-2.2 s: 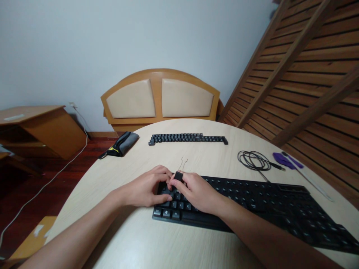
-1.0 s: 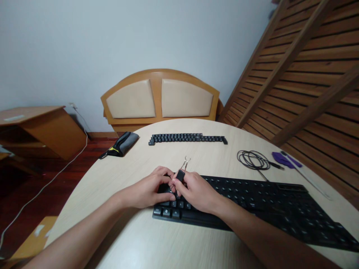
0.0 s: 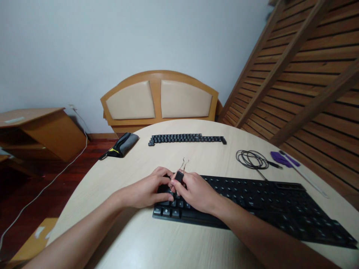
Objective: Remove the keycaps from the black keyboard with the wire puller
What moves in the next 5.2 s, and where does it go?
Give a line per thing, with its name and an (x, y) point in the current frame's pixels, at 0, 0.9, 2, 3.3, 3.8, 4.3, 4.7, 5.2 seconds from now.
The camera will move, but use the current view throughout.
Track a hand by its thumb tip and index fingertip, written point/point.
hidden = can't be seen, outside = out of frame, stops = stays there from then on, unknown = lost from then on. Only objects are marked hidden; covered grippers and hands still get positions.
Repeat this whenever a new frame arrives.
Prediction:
wire keycap puller with black handle: (179, 176) (179, 177) (177, 178) (178, 192) (169, 178) (167, 177) (166, 173) (166, 171)
left hand: (174, 200)/(178, 194) (175, 198)/(178, 193) (172, 195)/(169, 195) (176, 203)/(173, 192) (171, 184)/(170, 190) (169, 183)/(168, 188) (170, 174)/(165, 189) (170, 172)/(166, 188)
right hand: (172, 180)/(172, 187) (172, 181)/(171, 187) (171, 182)/(174, 192) (170, 197)/(169, 199) (171, 196)/(170, 193) (171, 197)/(174, 196) stops

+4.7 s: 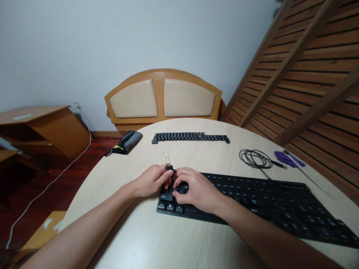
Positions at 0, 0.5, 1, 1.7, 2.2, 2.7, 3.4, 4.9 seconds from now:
wire keycap puller with black handle: (169, 170) (170, 168) (172, 167) (160, 158) (168, 164) (172, 168) (181, 167) (183, 166)
black keycap: hidden hidden hidden (172, 175) (177, 170) (177, 169) (175, 172) (158, 142)
left hand: (174, 171)/(169, 186) (174, 169)/(169, 184) (173, 172)/(170, 182) (167, 160)/(167, 170) (173, 166)/(176, 169) (176, 171)/(181, 167) (176, 170)/(180, 168) (161, 144)/(163, 142)
right hand: (174, 194)/(176, 192) (174, 193)/(175, 193) (174, 192)/(174, 188) (178, 175)/(176, 172) (180, 170)/(178, 163) (179, 170)/(181, 162) (180, 167)/(181, 167) (181, 165)/(184, 166)

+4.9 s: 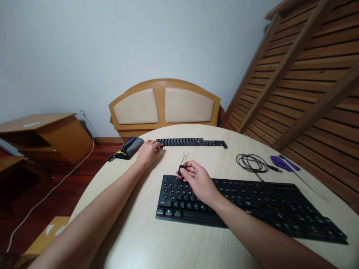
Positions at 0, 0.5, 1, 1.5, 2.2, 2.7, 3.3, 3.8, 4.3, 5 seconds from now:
wire keycap puller with black handle: (182, 170) (181, 170) (181, 169) (182, 169) (190, 165) (188, 166) (186, 175) (186, 179) (185, 179) (193, 169)
left hand: (161, 149)/(163, 148) (160, 148)/(162, 146) (159, 148)/(160, 146) (162, 149)/(164, 145) (173, 191)/(177, 176) (174, 184)/(181, 172) (177, 192)/(182, 185) (179, 192)/(181, 187) (179, 192)/(182, 186) (179, 191)/(178, 190)
right hand: (179, 168)/(182, 170) (179, 168)/(181, 169) (179, 168)/(182, 170) (180, 167)/(182, 169) (184, 165)/(191, 166) (182, 168)/(187, 166) (182, 178)/(179, 174) (179, 181)/(178, 185) (180, 183)/(174, 184) (185, 172)/(185, 171)

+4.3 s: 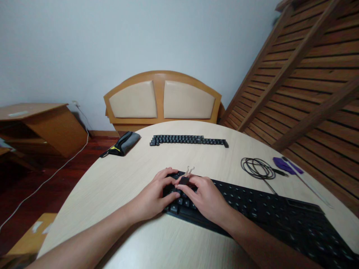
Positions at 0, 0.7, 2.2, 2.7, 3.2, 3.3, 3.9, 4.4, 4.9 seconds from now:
wire keycap puller with black handle: (184, 181) (193, 170) stops
black keycap: hidden (178, 182) (161, 168) (160, 141) stops
left hand: (177, 194)/(181, 187) (177, 193)/(176, 192) (162, 170)/(163, 167) (163, 143)/(165, 141) (162, 145)/(164, 144) (162, 145)/(163, 144) (161, 145)/(162, 143) (161, 144)/(162, 142) (167, 150)/(168, 144)
right hand: (178, 185)/(172, 186) (185, 174)/(184, 172) (183, 173)/(187, 168) (183, 174)/(187, 169) stops

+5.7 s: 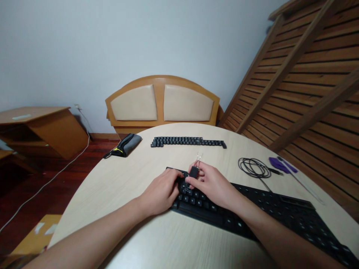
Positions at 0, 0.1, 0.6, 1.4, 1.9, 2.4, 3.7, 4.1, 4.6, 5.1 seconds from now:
wire keycap puller with black handle: (194, 173) (192, 173) (194, 173) (191, 176) (189, 178) (188, 178) (194, 171) (196, 170) (201, 166) (200, 166)
black keycap: hidden hidden hidden hidden hidden hidden hidden (187, 180) (189, 177) (180, 174)
left hand: (176, 185)/(184, 180) (176, 183)/(184, 180) (177, 186)/(184, 185) (181, 191)/(184, 186) (181, 190)/(184, 186) (185, 192)/(189, 185) (184, 192)/(188, 188) (183, 191)/(186, 184) (184, 192)/(187, 188) (178, 176)/(182, 173)
right hand: (186, 179)/(188, 175) (185, 178)/(187, 175) (185, 176)/(187, 174) (183, 180)/(183, 178) (183, 182)/(180, 176) (184, 181)/(182, 181) (186, 174)/(186, 176) (188, 172)/(188, 173) (193, 166)/(193, 167) (192, 166)/(193, 168)

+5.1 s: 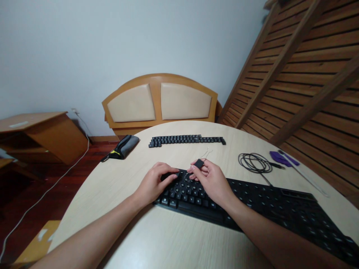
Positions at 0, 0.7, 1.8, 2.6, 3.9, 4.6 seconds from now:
black keycap: (178, 174) (174, 172) (160, 145) (161, 145) stops
left hand: (176, 176)/(180, 173) (174, 173)/(175, 170) (164, 146)/(164, 144) (162, 146)/(163, 143) (177, 177)/(184, 171) (182, 192)/(187, 181)
right hand: (189, 165)/(191, 167) (189, 166)/(191, 167) (188, 166)/(190, 168) (188, 166)/(190, 168) (187, 173)/(187, 173) (187, 172)/(186, 172)

